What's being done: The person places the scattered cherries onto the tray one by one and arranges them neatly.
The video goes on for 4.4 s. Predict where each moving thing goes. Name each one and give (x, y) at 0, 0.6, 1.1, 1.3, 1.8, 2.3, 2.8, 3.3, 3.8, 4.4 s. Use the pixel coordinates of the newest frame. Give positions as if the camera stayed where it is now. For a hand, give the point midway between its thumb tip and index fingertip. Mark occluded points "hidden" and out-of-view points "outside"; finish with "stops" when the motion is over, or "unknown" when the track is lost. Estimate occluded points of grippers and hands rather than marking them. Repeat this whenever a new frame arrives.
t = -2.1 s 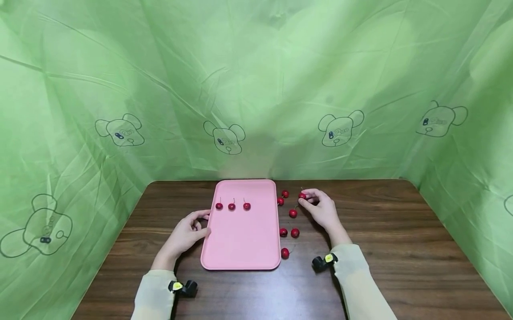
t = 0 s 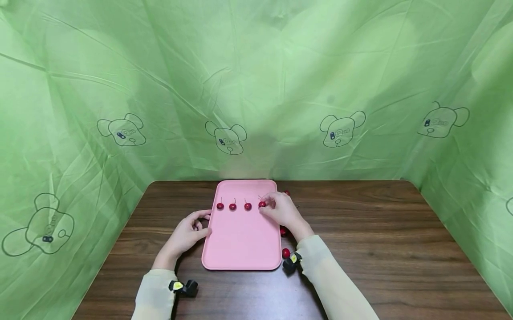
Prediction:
right hand: (259, 207) (261, 207) (261, 207) (262, 207) (282, 206) (294, 206) (294, 209) (296, 209) (294, 214) (294, 213)

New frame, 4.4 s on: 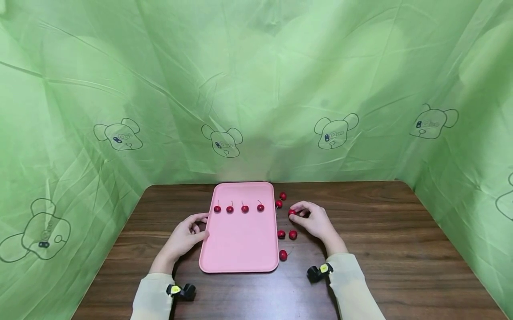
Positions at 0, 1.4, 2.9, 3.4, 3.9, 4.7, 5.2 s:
red cherry: (292, 212) (296, 207) (256, 209) (232, 215) (218, 222) (214, 226) (215, 228)
right hand: (291, 215) (293, 210) (254, 212) (229, 218) (214, 224) (210, 229) (218, 227)

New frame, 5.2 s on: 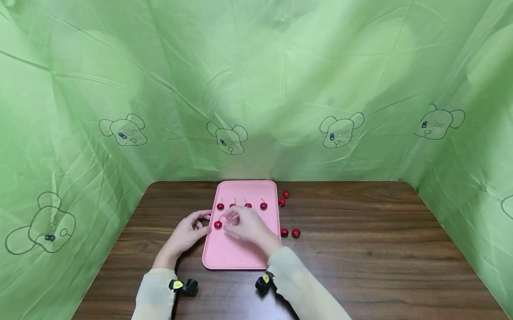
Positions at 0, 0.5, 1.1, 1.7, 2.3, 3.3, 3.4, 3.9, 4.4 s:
right hand: (222, 224) (263, 213) (296, 219) (298, 227) (297, 231) stops

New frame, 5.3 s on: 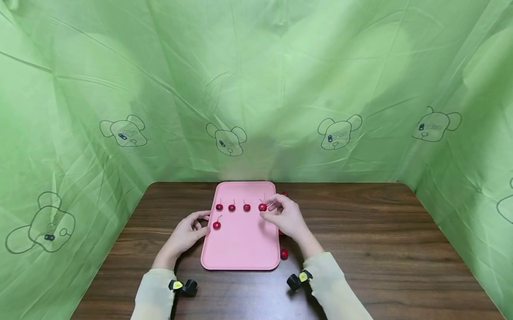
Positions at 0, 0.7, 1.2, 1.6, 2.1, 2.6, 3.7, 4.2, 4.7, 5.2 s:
red cherry: (262, 207) (234, 218) (232, 225) stops
right hand: (261, 210) (232, 222) (230, 228) (228, 229) (238, 227) (272, 220) (285, 234) stops

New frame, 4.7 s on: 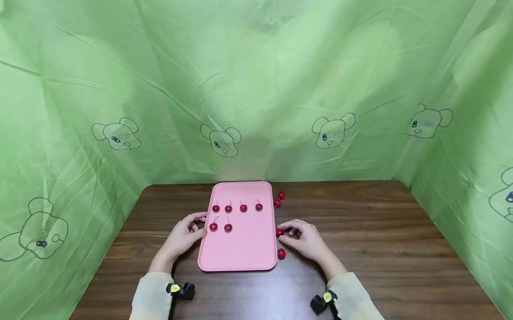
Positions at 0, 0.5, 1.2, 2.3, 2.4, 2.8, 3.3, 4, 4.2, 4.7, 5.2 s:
red cherry: (279, 232) (280, 232) (283, 229) (238, 220) (237, 219) (244, 219) (245, 225) stops
right hand: (279, 235) (279, 236) (281, 233) (236, 223) (235, 223) (241, 224) (242, 228) stops

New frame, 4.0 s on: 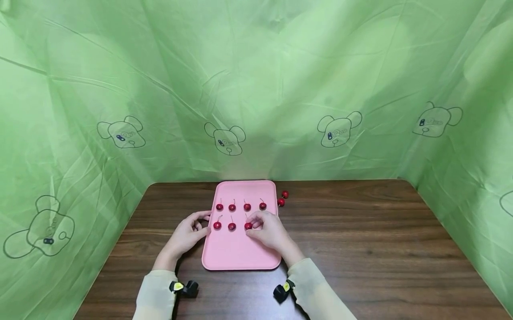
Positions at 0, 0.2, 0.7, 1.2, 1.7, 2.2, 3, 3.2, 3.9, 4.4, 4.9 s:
right hand: (245, 230) (245, 230) (245, 229) (245, 228) (265, 216) (290, 231) (287, 255) (287, 255) (284, 257) (287, 254) (289, 252)

